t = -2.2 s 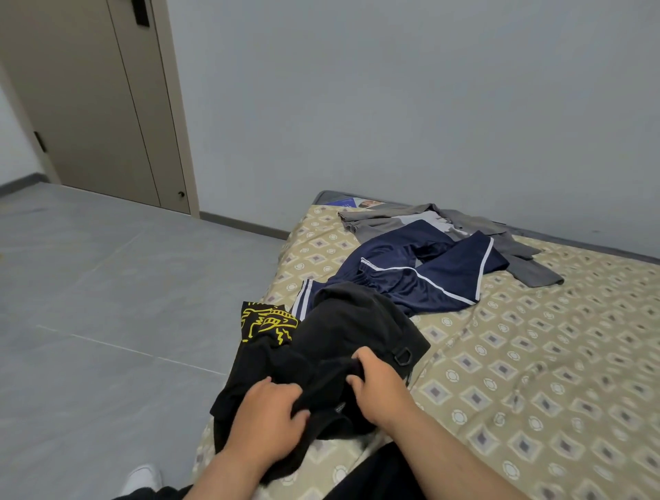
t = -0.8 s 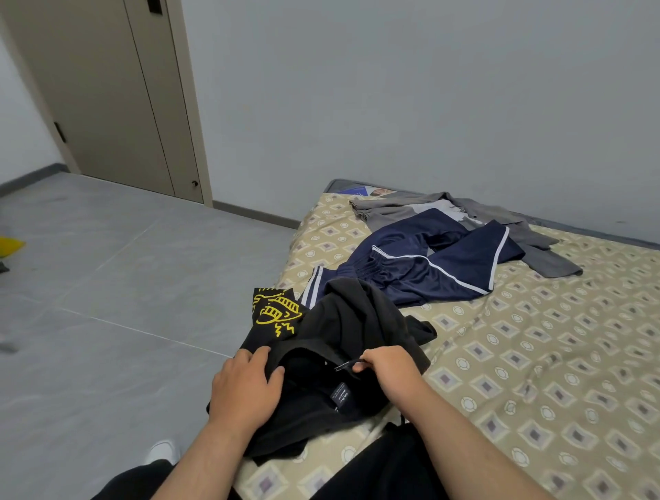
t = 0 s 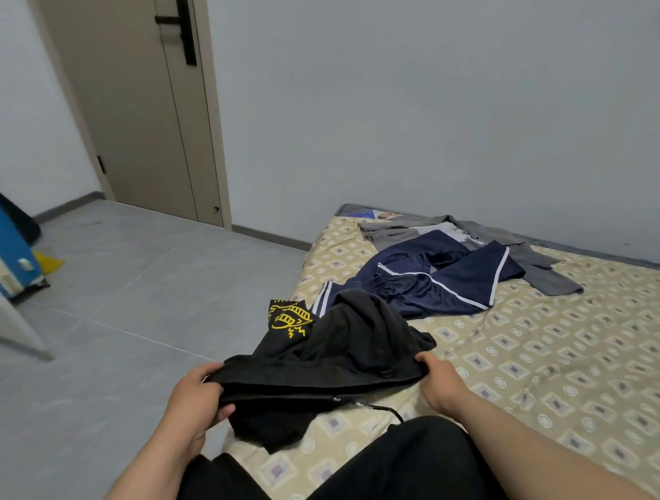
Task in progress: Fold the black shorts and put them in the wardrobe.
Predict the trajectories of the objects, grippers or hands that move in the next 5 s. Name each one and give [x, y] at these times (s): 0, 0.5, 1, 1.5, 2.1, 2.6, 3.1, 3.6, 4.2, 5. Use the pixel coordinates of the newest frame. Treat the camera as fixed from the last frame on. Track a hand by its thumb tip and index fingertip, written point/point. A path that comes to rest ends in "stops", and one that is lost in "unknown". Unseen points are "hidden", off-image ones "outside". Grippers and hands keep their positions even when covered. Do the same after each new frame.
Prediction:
black shorts with yellow print: [325, 361] [316, 330] [340, 223] [351, 204] [374, 207] [376, 208] [357, 211] [390, 219] [391, 219] [338, 222]
left hand: [211, 395]/[227, 368] [188, 279]/[209, 262] [143, 34]/[171, 16] [252, 43]/[211, 13] [212, 18]/[202, 32] outside outside [302, 123]/[370, 112] [314, 85]/[318, 119] [295, 43]/[302, 13]
right hand: [430, 379]/[415, 358] [426, 281]/[421, 280] [564, 56]/[540, 46] outside [561, 1]/[560, 15] outside [409, 69]/[406, 1] [461, 89]/[447, 42] [468, 97]/[458, 23] [430, 86]/[435, 70]

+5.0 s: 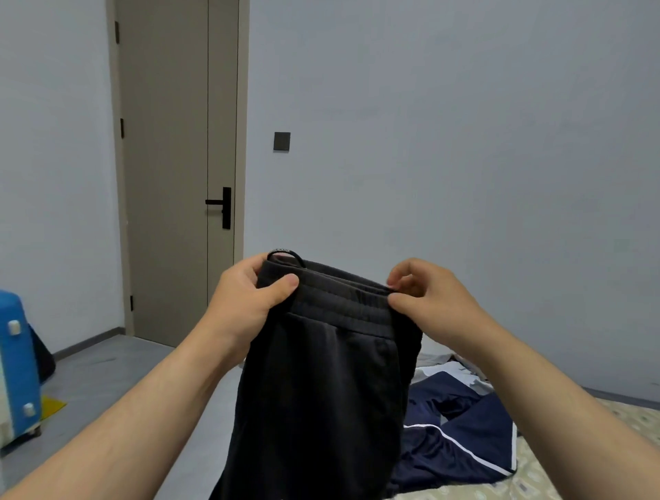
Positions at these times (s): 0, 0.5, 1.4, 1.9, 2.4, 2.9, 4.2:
black shorts with yellow print: [322, 402] [314, 413] [267, 448] outside outside outside outside
left hand: [294, 278]/[298, 263] [303, 292]/[297, 280] [232, 389]/[230, 396] outside outside outside outside
right hand: [387, 294]/[387, 287] [313, 305]/[326, 306] [371, 313]/[367, 327] outside/[379, 499] outside outside outside/[324, 490]

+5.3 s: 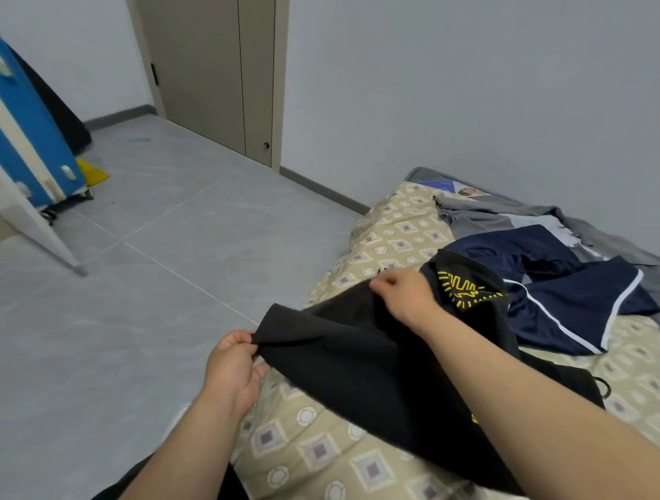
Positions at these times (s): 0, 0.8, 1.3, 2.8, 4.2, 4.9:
black shorts with yellow print: [423, 376] [432, 394] [450, 395] [434, 419] [400, 408] [396, 411]
left hand: [256, 352]/[256, 339] [226, 387]/[231, 378] [318, 366]/[311, 372] [353, 342]/[361, 346] [263, 359]/[266, 344] [287, 366]/[286, 374]
right hand: [372, 285]/[370, 291] [337, 452]/[335, 452] [399, 365]/[391, 358] [399, 416]/[383, 429] [431, 334]/[455, 338] [397, 356]/[407, 360]

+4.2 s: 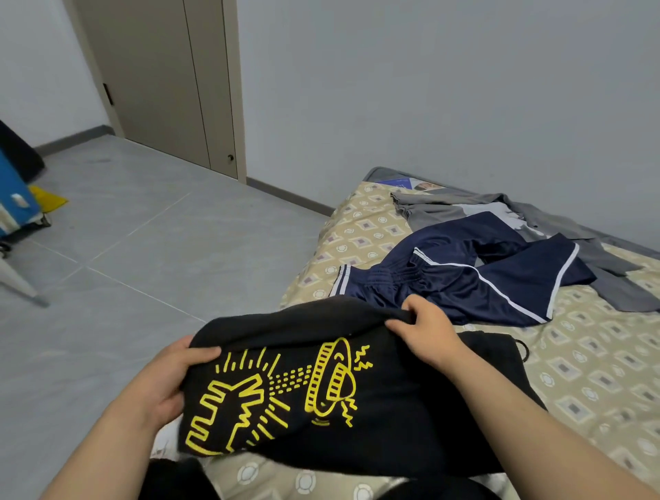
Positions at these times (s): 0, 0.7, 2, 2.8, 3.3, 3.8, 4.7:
black shorts with yellow print: [361, 392] [358, 396] [366, 401] [530, 189] outside outside outside
left hand: [227, 362]/[230, 348] [250, 365]/[252, 375] [253, 379]/[249, 408] [314, 203]/[280, 232] [477, 151]/[384, 161] [452, 96]/[448, 206] [447, 299]/[444, 292]
right hand: [387, 320]/[407, 321] [357, 344]/[367, 348] [490, 358]/[490, 340] unknown

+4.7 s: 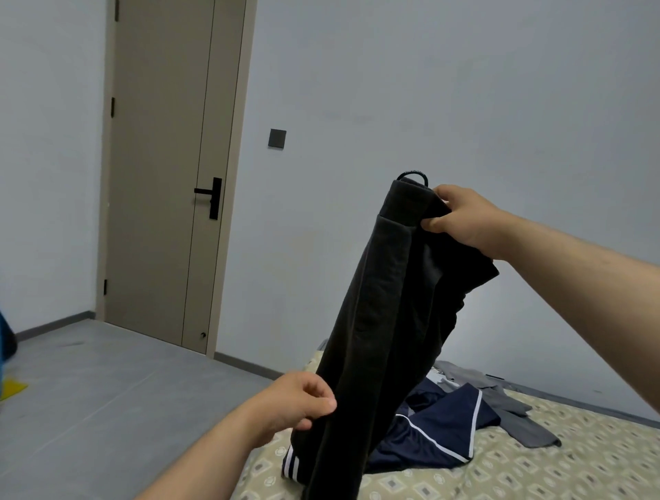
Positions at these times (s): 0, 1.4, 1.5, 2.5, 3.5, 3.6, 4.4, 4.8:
black shorts with yellow print: [387, 335] [376, 367] [356, 372] outside outside outside outside outside
left hand: [335, 402]/[335, 401] [310, 354]/[299, 361] [291, 338]/[278, 347] [318, 480]/[315, 440] outside outside outside outside
right hand: [422, 222]/[419, 208] [423, 251]/[421, 239] [425, 257]/[422, 245] [434, 494]/[426, 483] [369, 460]/[377, 449] [325, 470]/[337, 456] outside outside

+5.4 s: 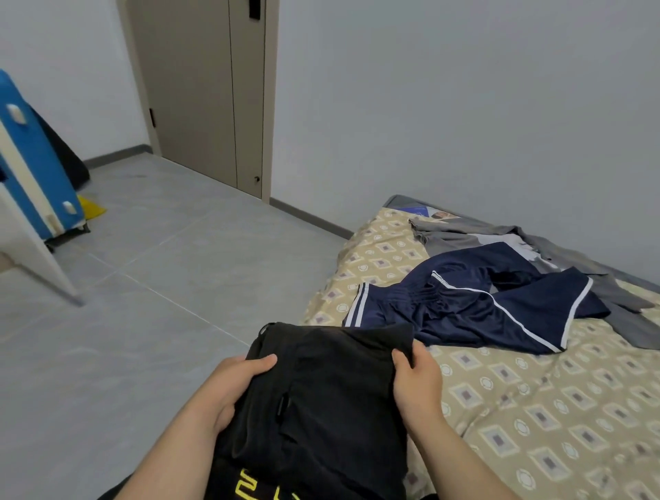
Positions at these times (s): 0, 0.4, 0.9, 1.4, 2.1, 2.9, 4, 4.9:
black shorts with yellow print: [320, 418] [320, 414] [319, 428] [320, 425] [284, 325] outside hidden hidden
left hand: [278, 363]/[277, 368] [289, 353]/[286, 370] [280, 388]/[281, 401] [269, 377]/[267, 360] [260, 315]/[250, 298] outside unknown
right hand: [398, 353]/[393, 348] [365, 367]/[382, 360] [363, 401]/[356, 404] [382, 398]/[374, 361] [312, 293]/[305, 269] [60, 18]/outside unknown

